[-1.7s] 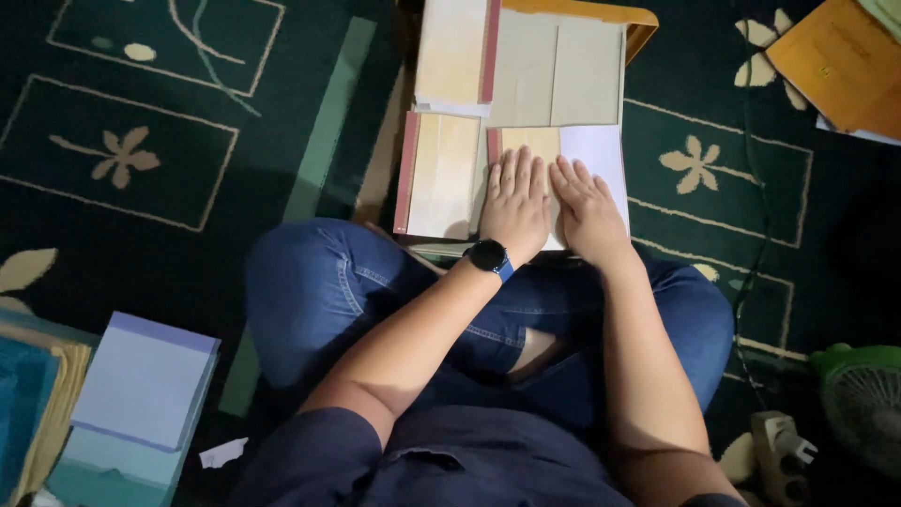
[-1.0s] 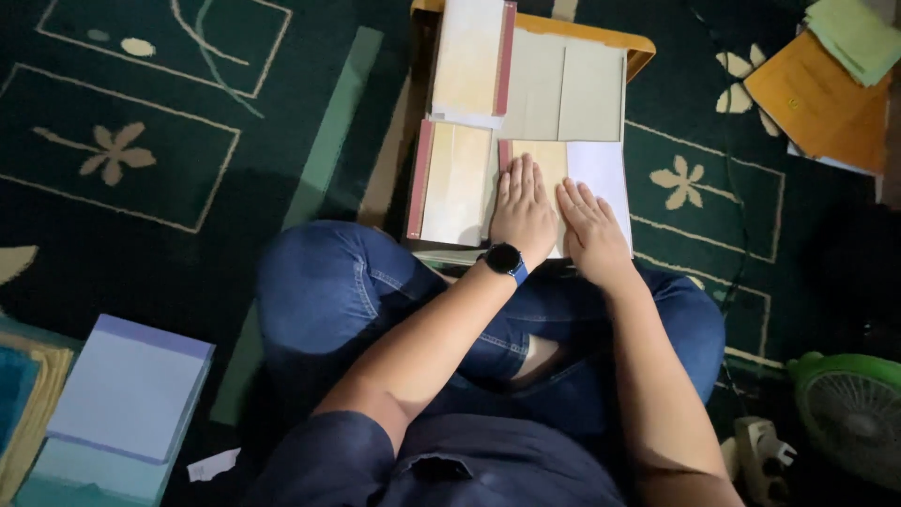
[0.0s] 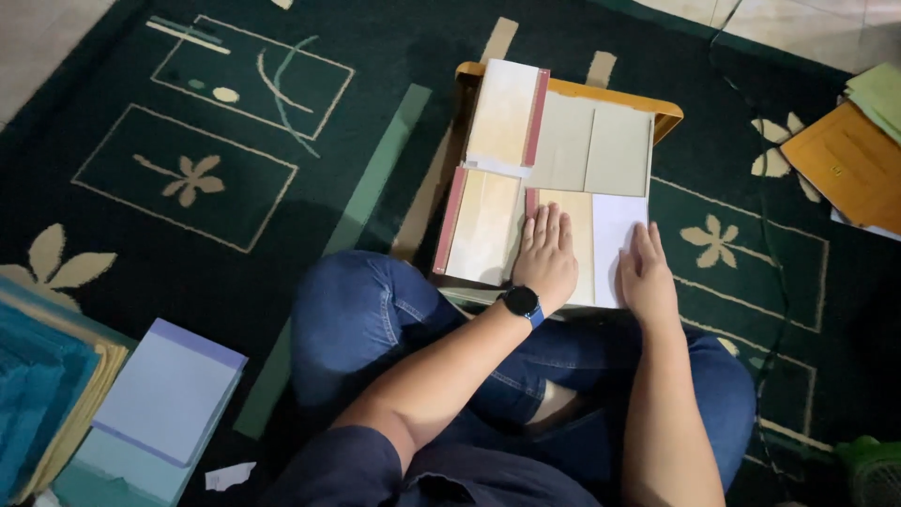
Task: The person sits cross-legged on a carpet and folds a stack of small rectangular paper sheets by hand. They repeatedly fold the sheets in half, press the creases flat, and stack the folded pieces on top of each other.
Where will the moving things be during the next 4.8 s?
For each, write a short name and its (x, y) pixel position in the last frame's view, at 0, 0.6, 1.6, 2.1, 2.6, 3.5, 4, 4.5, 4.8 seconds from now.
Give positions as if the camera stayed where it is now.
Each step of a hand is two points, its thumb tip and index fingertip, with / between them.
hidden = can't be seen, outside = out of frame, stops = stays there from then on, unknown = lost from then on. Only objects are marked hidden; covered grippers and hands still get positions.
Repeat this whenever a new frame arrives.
cream paper sheet with red border: (558, 244) (559, 258) (485, 217) stops
cream paper sheet with red border: hidden (624, 251) (624, 251) (624, 251) (605, 245) stops
left hand: (568, 255)/(565, 217) (584, 304)/(599, 275) (497, 268)/(516, 235) (556, 283)/(584, 256) (603, 277)/(602, 238) (599, 271)/(598, 237) (616, 248)/(603, 242) (628, 253)/(605, 243) (603, 244)/(606, 245)
right hand: (624, 256)/(640, 225) (629, 250)/(640, 221) (634, 249)/(649, 221) (632, 248)/(648, 220) (630, 254)/(653, 235) (649, 263)/(657, 241) (631, 251)/(617, 246) (652, 249)/(638, 241) (665, 255)/(670, 240)

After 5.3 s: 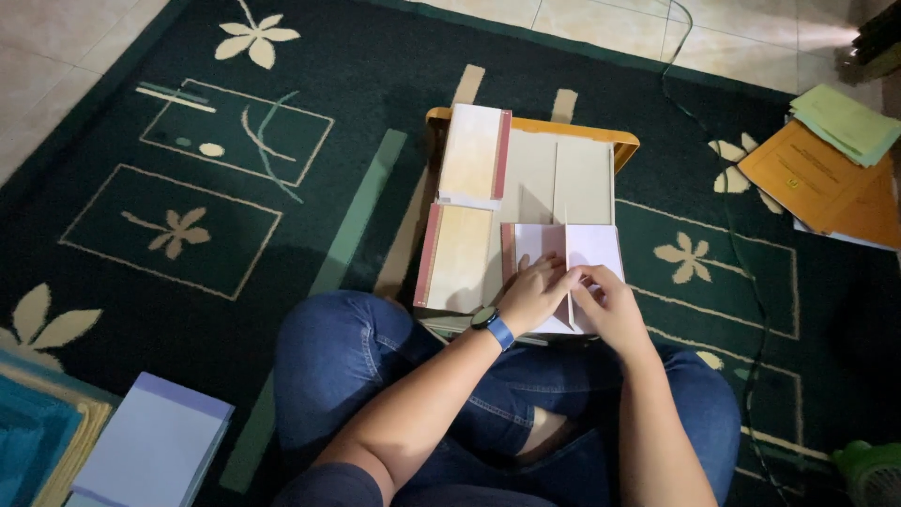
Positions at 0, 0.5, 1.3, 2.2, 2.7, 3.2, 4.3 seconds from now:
cream paper sheet with red border: (556, 275) (537, 275) (533, 275) (533, 275) (536, 277) (486, 254) (460, 257)
left hand: (584, 269)/(579, 276) (568, 277)/(567, 229) (551, 289)/(548, 254) (546, 287)/(545, 252) (569, 350)/(576, 289) (502, 300)/(513, 272) outside
right hand: (570, 284)/(569, 270) (568, 294)/(572, 283) (570, 265)/(556, 232) (566, 313)/(570, 266) (610, 281)/(609, 255) (610, 274)/(610, 254) (625, 273)/(633, 256)

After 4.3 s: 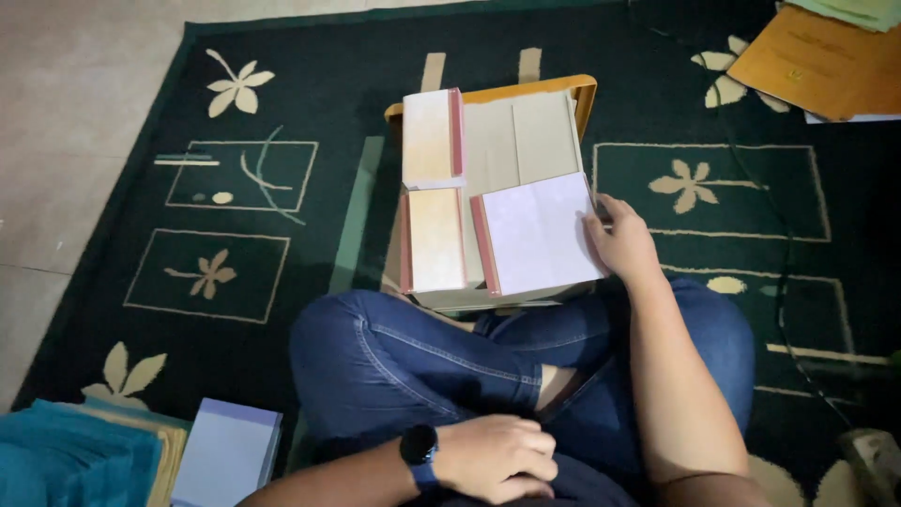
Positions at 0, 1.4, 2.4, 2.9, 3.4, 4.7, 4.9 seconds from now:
cream paper sheet with red border: (538, 234) (513, 233) (506, 238) (513, 239) (516, 239) (512, 236) (520, 250)
stack of unfolded white sheets: (538, 237) (499, 239) (533, 230) stops
left hand: (555, 495)/(532, 482) (542, 230)/(545, 235) (518, 246)/(501, 197) (531, 254)/(519, 221) (526, 251)/(515, 218) (563, 287)/(539, 237) (538, 300)/(542, 259)
right hand: (589, 216)/(599, 198) (559, 224)/(540, 232) (538, 246)/(530, 238) (550, 249)/(527, 220) (543, 231)/(521, 200) (584, 243)/(574, 222) (587, 245)/(580, 224)

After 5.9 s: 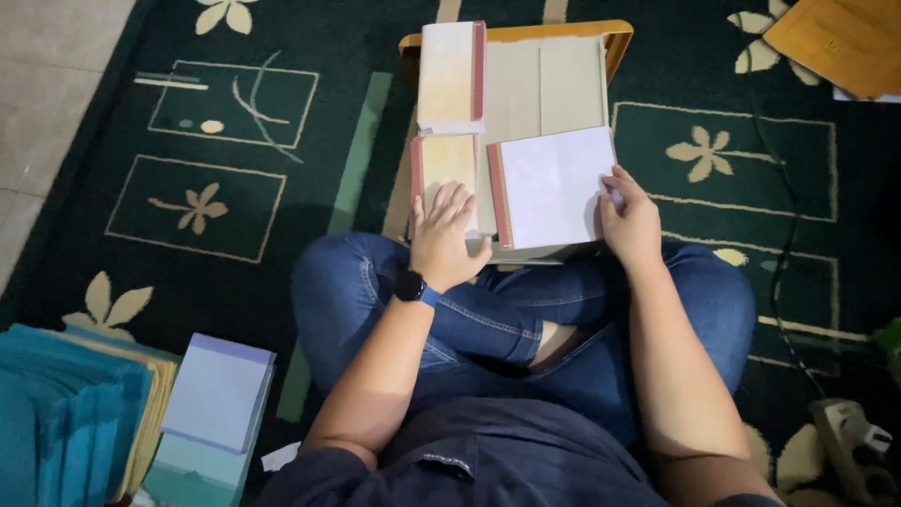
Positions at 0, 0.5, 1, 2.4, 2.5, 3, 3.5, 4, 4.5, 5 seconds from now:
cream paper sheet with red border: (555, 189) (544, 170) (526, 155) (495, 159) (497, 165) (499, 151) (506, 150) (499, 143) (520, 149) (516, 152)
stack of unfolded white sheets: (555, 192) (555, 192) (552, 182) (571, 179) (570, 182) (579, 171) (579, 171) (579, 171) (579, 171) (588, 178)
left hand: (486, 243)/(475, 200) (567, 209)/(559, 172) (569, 196)/(556, 181) (554, 184)/(547, 197) (556, 192)/(544, 203) (556, 176)/(551, 187) (532, 161)/(542, 165) (551, 158)/(564, 170) (565, 193)/(552, 191) (543, 190)/(536, 165)
right hand: (606, 198)/(604, 181) (603, 203)/(605, 180) (631, 180)/(610, 172) (591, 204)/(588, 186) (599, 198)/(596, 184) (536, 230)/(564, 170) (539, 239)/(557, 178) (541, 243)/(559, 177) (581, 196)/(568, 194) (623, 197)/(628, 177)

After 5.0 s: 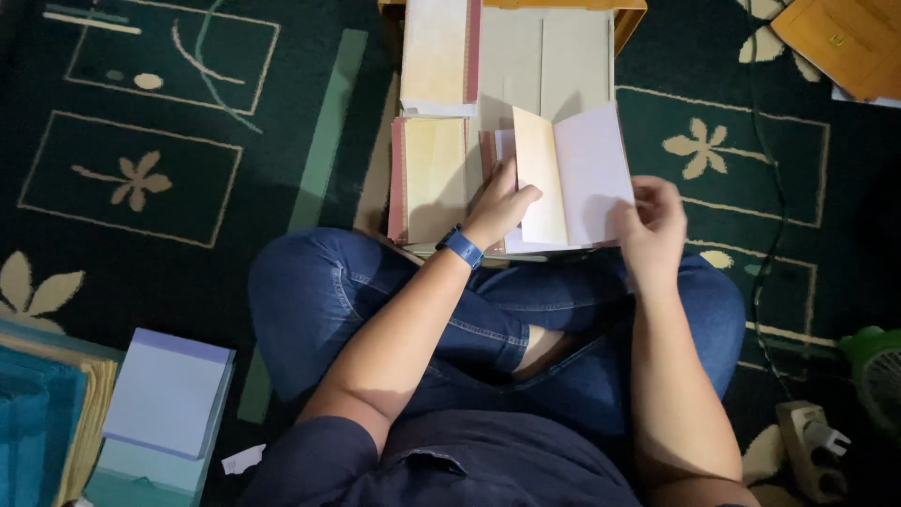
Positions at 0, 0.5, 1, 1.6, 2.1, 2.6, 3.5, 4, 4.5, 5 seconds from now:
cream paper sheet with red border: (538, 180) (524, 185) (521, 190) (526, 187) (525, 188) (519, 200) (431, 178) stops
cream paper sheet with red border: hidden hidden hidden hidden hidden (577, 173) (551, 188) (551, 188) (552, 187) (542, 185)
stack of unfolded white sheets: (588, 180) (580, 178) (580, 178) (580, 178) (580, 178) (580, 178) (551, 191) (554, 191) (553, 191) (545, 191)
left hand: (541, 192)/(533, 161) (524, 195)/(521, 136) (533, 200)/(530, 163) (531, 197)/(522, 157) (527, 200)/(520, 164) (543, 252)/(561, 210) (505, 220)/(482, 192) (568, 221)/(564, 175) (563, 201)/(549, 192) (566, 180)/(553, 185)
right hand: (626, 205)/(634, 184) (549, 217)/(545, 196) (555, 172)/(539, 138) (560, 196)/(546, 158) (567, 217)/(570, 177) (602, 191)/(596, 178) (596, 203)/(601, 183) (592, 208)/(624, 175) (625, 186)/(613, 176) (587, 201)/(571, 193)

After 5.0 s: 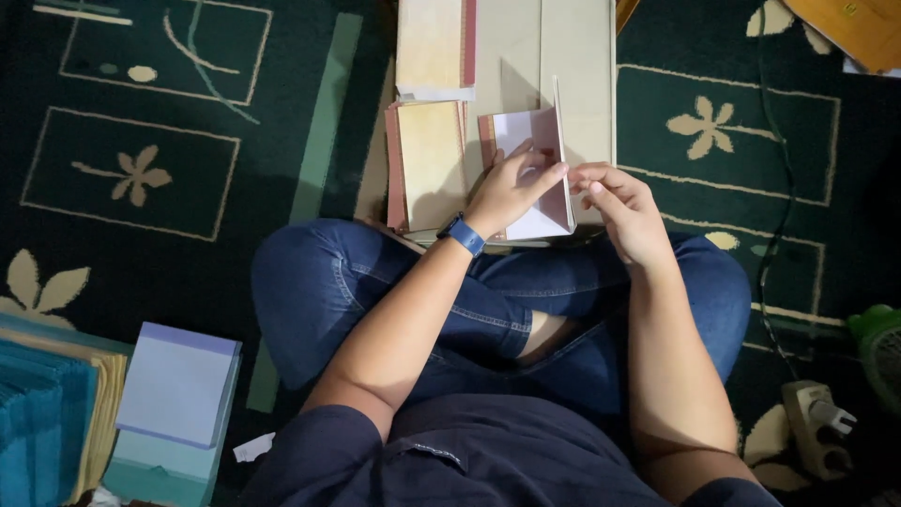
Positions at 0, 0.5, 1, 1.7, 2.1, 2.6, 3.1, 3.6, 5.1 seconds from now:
cream paper sheet with red border: (545, 169) (546, 169) (530, 171) (519, 175) (520, 177) (520, 180) (516, 180) (518, 182) (429, 178)
stack of unfolded white sheets: (548, 175) (550, 175) (572, 167) stops
left hand: (569, 164)/(556, 168) (567, 165)/(550, 164) (527, 185)/(503, 112) (534, 184)/(517, 144) (535, 189)/(517, 147) (533, 188)/(517, 148) (532, 189)/(516, 149) (544, 194)/(521, 149) (468, 250)/(470, 197)
right hand: (590, 185)/(574, 177) (591, 185)/(576, 178) (557, 199)/(549, 190) (558, 199)/(544, 164) (542, 161)/(534, 117) (551, 200)/(547, 159) (529, 178)/(537, 135) (587, 168)/(605, 129) (592, 163)/(610, 132)

